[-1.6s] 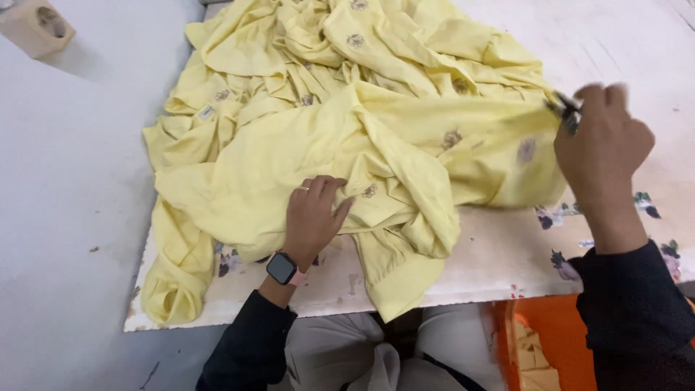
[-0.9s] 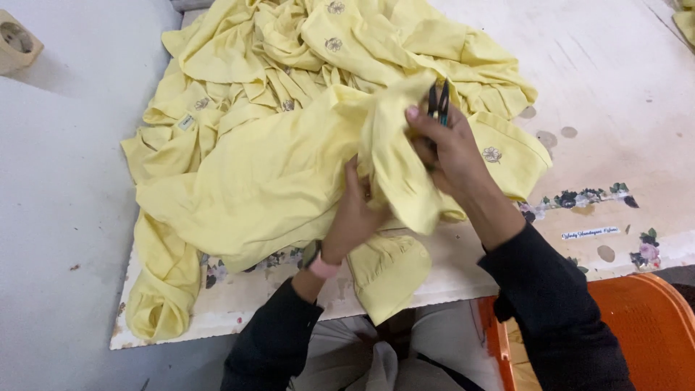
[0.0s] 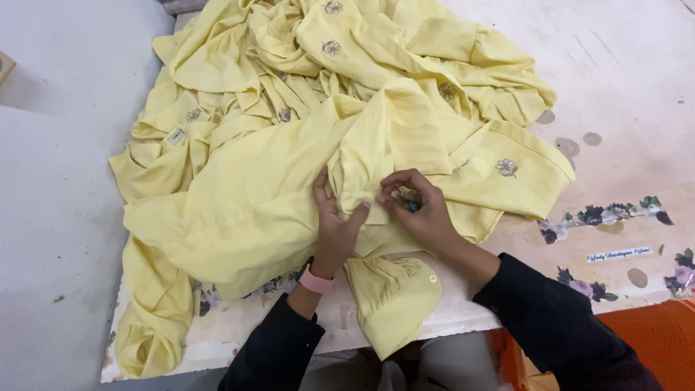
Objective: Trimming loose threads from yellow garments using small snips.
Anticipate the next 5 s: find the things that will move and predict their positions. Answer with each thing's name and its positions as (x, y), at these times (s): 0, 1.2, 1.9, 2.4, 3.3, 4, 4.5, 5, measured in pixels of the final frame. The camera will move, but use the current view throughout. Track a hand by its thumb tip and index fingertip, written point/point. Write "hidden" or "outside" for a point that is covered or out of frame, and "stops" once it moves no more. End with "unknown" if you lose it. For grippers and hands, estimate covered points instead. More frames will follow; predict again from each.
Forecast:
black and teal thread snips: (408, 202) (395, 250) (385, 201) (387, 200) (419, 195) (384, 204) (397, 199) (391, 199)
left hand: (369, 210)/(327, 172) (357, 210)/(321, 165) (349, 212)/(313, 170) (351, 213)/(316, 168) (362, 197)/(353, 193) (378, 210)/(374, 212) (379, 211)/(381, 210) (374, 205)/(369, 193)
right hand: (381, 203)/(381, 185) (376, 238)/(373, 229) (389, 199)/(383, 191) (391, 200)/(385, 194) (394, 192)/(403, 192) (379, 206)/(379, 190) (386, 201)/(388, 189) (383, 202)/(384, 185)

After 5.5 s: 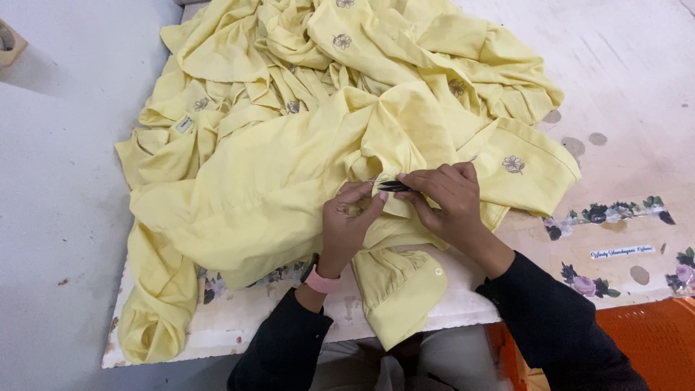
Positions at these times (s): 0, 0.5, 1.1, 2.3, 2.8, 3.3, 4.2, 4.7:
black and teal thread snips: (401, 187) (417, 212) (442, 193) (419, 205) (450, 216) (442, 233) (431, 219) (473, 214)
left hand: (390, 194)/(382, 180) (396, 204)/(392, 197) (369, 192)/(390, 186) (388, 203)/(392, 190) (399, 211)/(397, 191) (394, 207)/(388, 185) (398, 214)/(393, 193) (428, 252)/(409, 250)
right hand: (397, 189)/(399, 178) (389, 209)/(397, 183) (399, 196)/(400, 194) (426, 204)/(425, 197) (427, 213)/(439, 201) (423, 247)/(433, 220) (420, 219)/(426, 208) (440, 210)/(449, 211)

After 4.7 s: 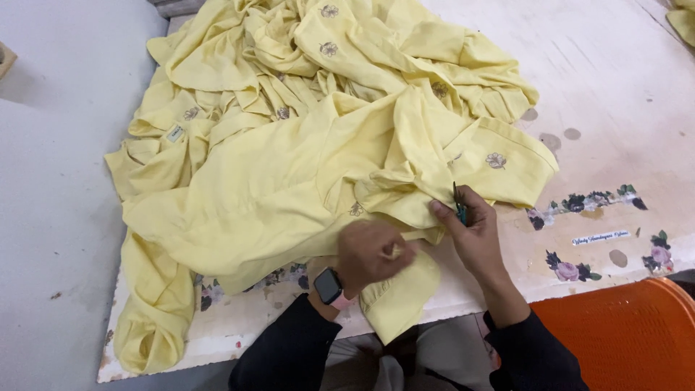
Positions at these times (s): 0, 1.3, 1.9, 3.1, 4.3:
black and teal thread snips: (459, 206) (462, 208) (461, 240) (434, 214) (425, 214)
left hand: (419, 245)/(401, 245) (405, 218)/(404, 195) (407, 216)/(414, 219) (403, 224)/(408, 208) (400, 219)/(411, 213)
right hand: (428, 205)/(437, 205) (440, 215)/(450, 196) (430, 231)/(429, 239) (432, 215)/(435, 206) (432, 219)/(433, 211)

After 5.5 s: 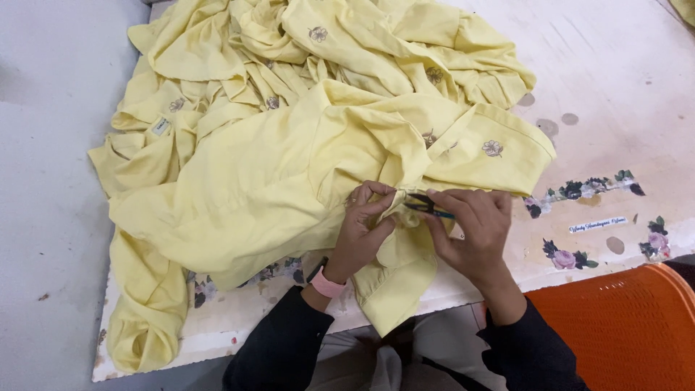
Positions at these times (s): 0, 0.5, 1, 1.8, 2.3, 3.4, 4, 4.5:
black and teal thread snips: (428, 206) (483, 199) (578, 187) (440, 266) (423, 214) (430, 219) (438, 217) (433, 214)
left hand: (397, 219)/(402, 189) (419, 263)/(402, 176) (380, 194)/(378, 170) (381, 196)/(379, 186) (387, 207)/(392, 209) (395, 209)/(407, 217) (397, 210)/(408, 217) (403, 213)/(413, 221)
right hand: (422, 206)/(428, 196) (463, 168)/(459, 184) (544, 153)/(561, 148) (402, 261)/(419, 251) (421, 216)/(425, 201) (430, 223)/(431, 211) (435, 220)/(437, 206) (438, 215)/(438, 206)

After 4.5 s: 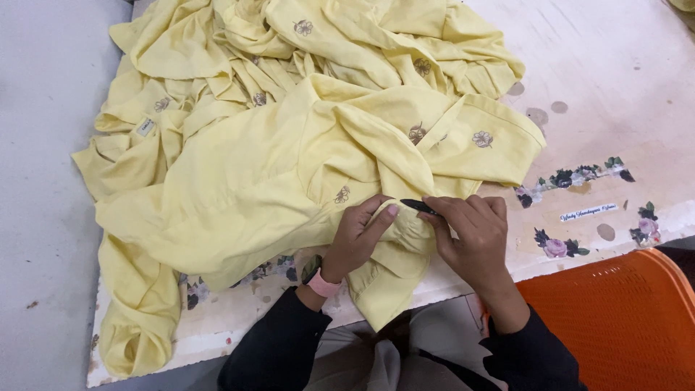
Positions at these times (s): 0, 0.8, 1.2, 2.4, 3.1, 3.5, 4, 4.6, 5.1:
black and teal thread snips: (420, 207) (424, 219) (423, 221) (426, 217) (435, 240) (448, 242) (459, 247) (446, 246) (456, 250)
left hand: (391, 207)/(401, 215) (388, 217)/(391, 224) (385, 215)/(386, 225) (389, 221)/(390, 228) (410, 253)/(398, 257) (418, 263)/(403, 262) (415, 249)/(417, 249) (410, 251)/(417, 252) (420, 268)/(410, 267)
right hand: (426, 208)/(425, 199) (414, 222)/(418, 207) (412, 224)/(416, 208) (419, 218)/(421, 207) (428, 243)/(428, 228) (432, 244)/(431, 235) (429, 246)/(437, 235) (432, 247)/(438, 233) (438, 253)/(443, 239)

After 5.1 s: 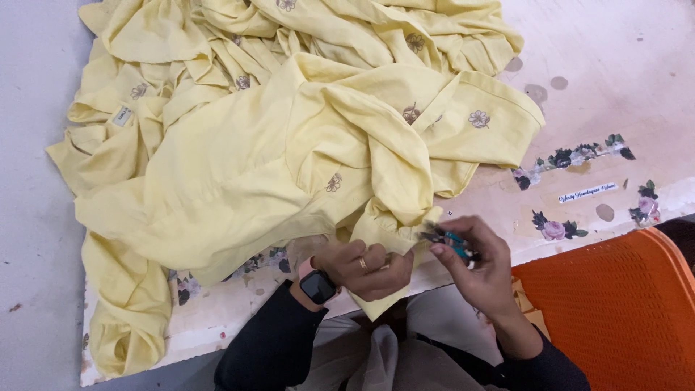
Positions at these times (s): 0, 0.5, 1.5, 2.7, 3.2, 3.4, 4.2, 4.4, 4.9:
black and teal thread snips: (451, 241) (476, 232) (448, 243) (519, 156) (467, 226) (499, 223) (453, 243) (473, 236) (430, 234)
left hand: (413, 263)/(402, 260) (399, 232)/(397, 236) (407, 261)/(403, 254) (430, 256)/(431, 251) (421, 259)/(415, 255) (420, 255)/(415, 253) (420, 254)/(415, 254) (389, 232)/(385, 218) (341, 174)/(340, 162)
right hand: (431, 244)/(437, 230) (439, 237)/(450, 217) (430, 243)/(437, 237) (494, 150)/(489, 159) (436, 229)/(431, 220) (461, 209)/(461, 215) (431, 237)/(445, 237) (444, 236)/(459, 233) (386, 236)/(405, 219)

